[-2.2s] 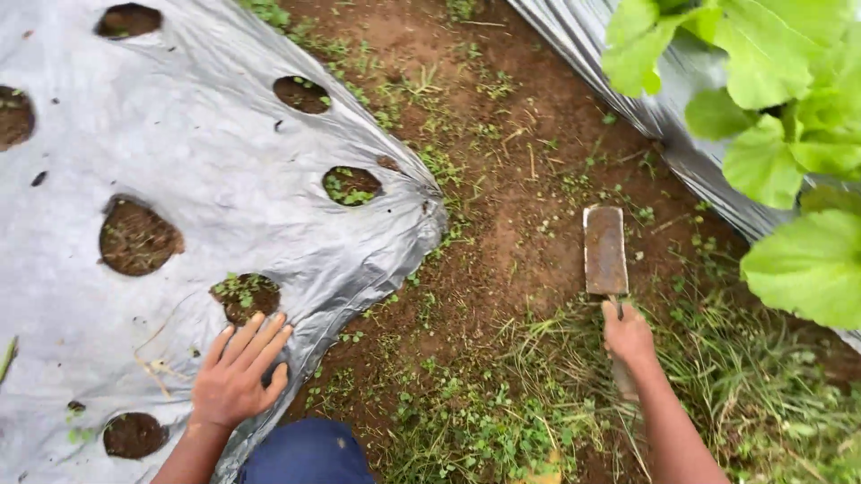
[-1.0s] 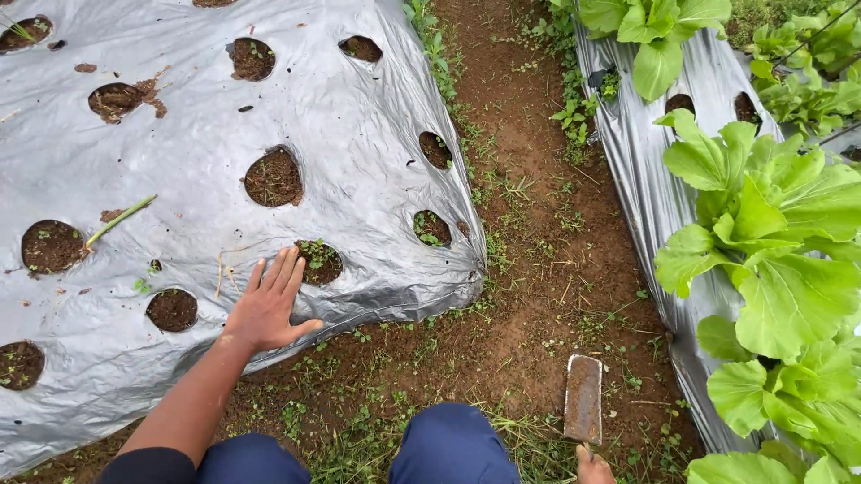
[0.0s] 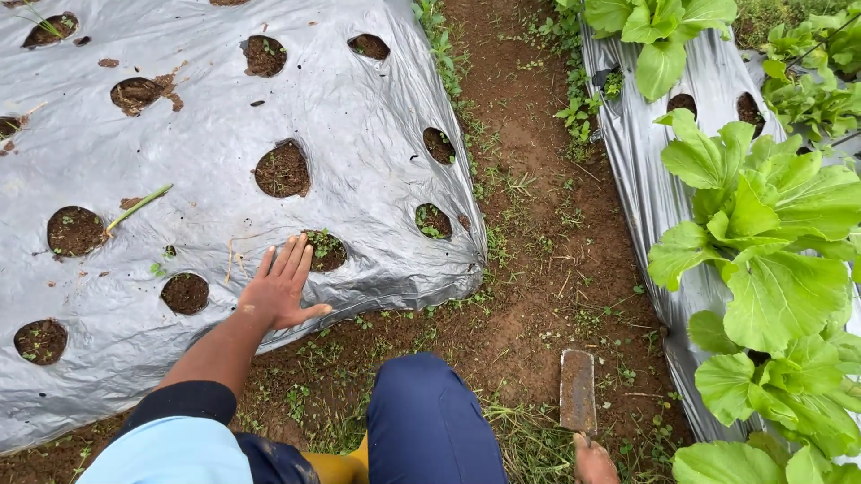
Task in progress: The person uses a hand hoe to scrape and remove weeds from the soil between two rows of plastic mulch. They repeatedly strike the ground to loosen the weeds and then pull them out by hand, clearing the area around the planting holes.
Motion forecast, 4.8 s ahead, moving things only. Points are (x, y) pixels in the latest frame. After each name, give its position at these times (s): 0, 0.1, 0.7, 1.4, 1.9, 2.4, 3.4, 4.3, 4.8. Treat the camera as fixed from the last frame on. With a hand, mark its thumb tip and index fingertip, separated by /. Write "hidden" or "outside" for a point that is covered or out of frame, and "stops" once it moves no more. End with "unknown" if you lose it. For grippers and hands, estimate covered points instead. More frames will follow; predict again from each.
hand hoe with flat metal blade: (579, 411) (576, 421) (598, 415) (597, 399) (616, 409) (678, 462) (639, 434) (643, 356) (641, 361)
left hand: (330, 314)/(310, 251) (329, 315)/(310, 250) (328, 316)/(307, 250) (434, 238)/(427, 198) (433, 234)/(434, 200) (420, 242)/(422, 219) (404, 246)/(406, 229) (432, 234)/(438, 221) (431, 236)/(435, 223)
right hand: (575, 438)/(590, 455) (577, 438)/(584, 457) (608, 438)/(616, 449) (604, 429)/(600, 440) (631, 426)/(645, 445) outside (623, 467)/(624, 476) (628, 379)/(634, 382) (623, 380)/(627, 383)

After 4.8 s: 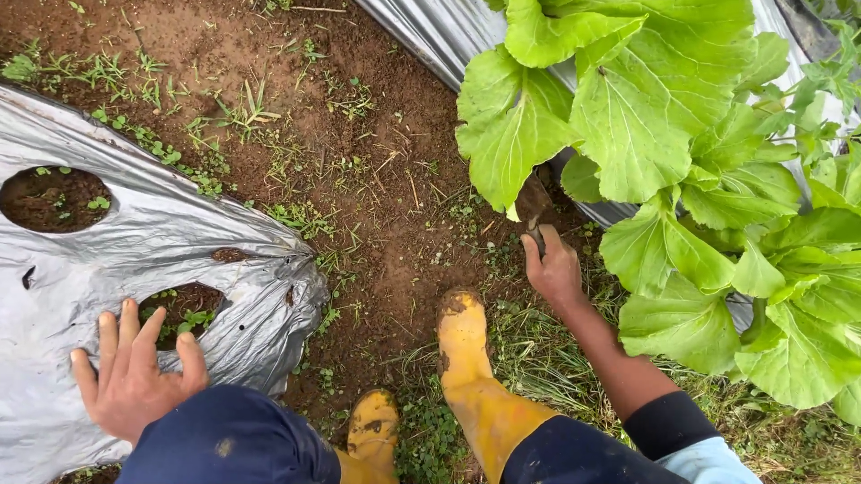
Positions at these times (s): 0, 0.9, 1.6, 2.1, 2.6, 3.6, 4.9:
hand hoe with flat metal blade: (533, 204) (487, 205) (420, 222) (368, 193) (395, 237) (419, 256) (336, 175)
left hand: (176, 334)/(162, 312) (184, 344)/(165, 319) (184, 360)/(158, 322) (163, 367)/(168, 327) (159, 370)/(165, 327) (158, 372)/(163, 330) (347, 423)/(355, 424)
right hand: (527, 244)/(534, 236) (499, 253)/(504, 253) (449, 243)/(464, 253) (405, 224)/(421, 225) (435, 258)/(450, 262) (460, 280)/(474, 282) (370, 209)/(379, 222)

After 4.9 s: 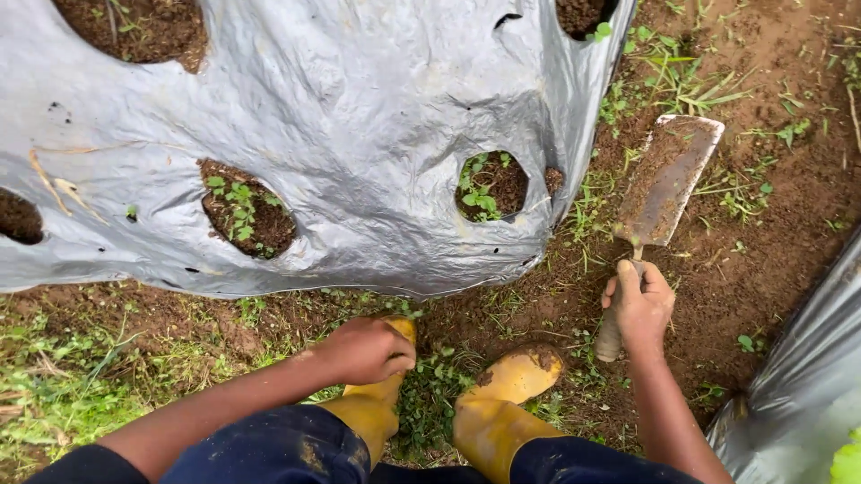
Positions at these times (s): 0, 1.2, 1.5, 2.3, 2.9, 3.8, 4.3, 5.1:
small green weed sprigs: (478, 192) (478, 192) (478, 192) (478, 192) (502, 176) (487, 185) hidden hidden
small leafy weed clump: (238, 206) (238, 206) (238, 206) (238, 206) (238, 206) (238, 206) (253, 214) (279, 230)
left hand: (412, 368)/(408, 369) (397, 360)/(399, 359) (377, 352)/(384, 337) (397, 321)/(409, 325) (385, 336)/(387, 349) (261, 220)/(232, 195) (236, 210)/(231, 215) (272, 222)/(266, 220)
right hand: (627, 266)/(618, 280) (561, 268)/(561, 238) (500, 216)/(496, 189) (516, 203)/(514, 182) (519, 182)/(517, 181) (496, 172)/(490, 170) (545, 177)/(531, 173) (512, 173)/(512, 169)

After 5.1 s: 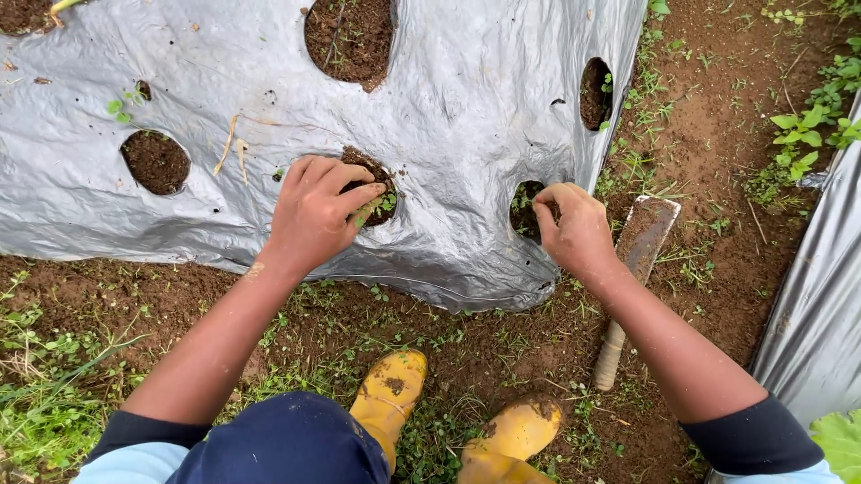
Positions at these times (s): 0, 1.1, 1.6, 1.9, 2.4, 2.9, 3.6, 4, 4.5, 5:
small leafy weed clump: (379, 203) (394, 334) hidden hidden hidden hidden hidden hidden hidden hidden
left hand: (377, 195)/(374, 192) (381, 331)/(381, 333) (318, 363)/(324, 357) (386, 374)/(377, 359) (437, 369)/(430, 355) (462, 337)/(467, 322) (469, 326)/(479, 310) (492, 246)/(505, 221) (509, 149)/(527, 88) (543, 140)/(547, 63)
right hand: (537, 206)/(537, 203) (540, 201)/(540, 195) (526, 206)/(528, 201) (507, 216)/(507, 206) (515, 206)/(510, 209) (519, 216)/(515, 209) (535, 214)/(532, 214) (598, 260)/(593, 252) (615, 330)/(625, 341) (597, 350)/(605, 355)

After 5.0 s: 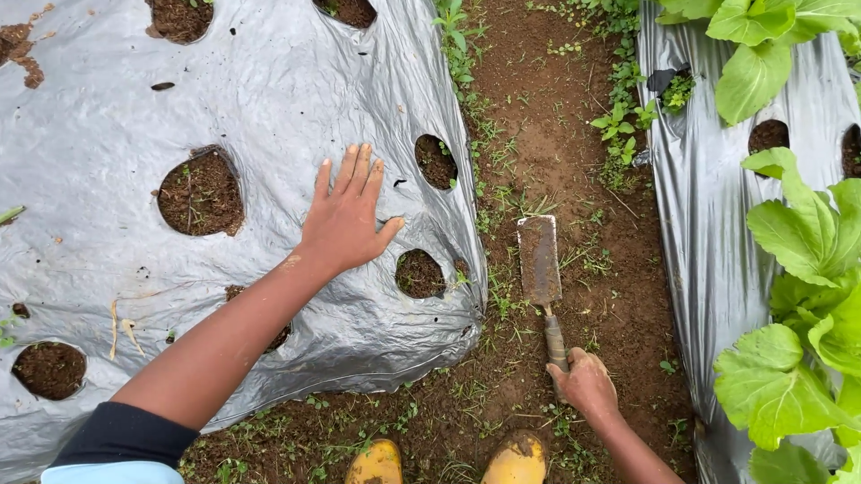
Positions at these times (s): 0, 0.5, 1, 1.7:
hand hoe with flat metal blade: (542, 282) (551, 264) (496, 234) (491, 228)
left hand: (403, 219)/(380, 161) (421, 201)/(400, 146) (426, 199)/(402, 149) (427, 199)/(403, 148)
right hand: (551, 369)/(561, 370) (558, 332)/(553, 335) (525, 281)/(515, 287) (520, 275)/(519, 293)

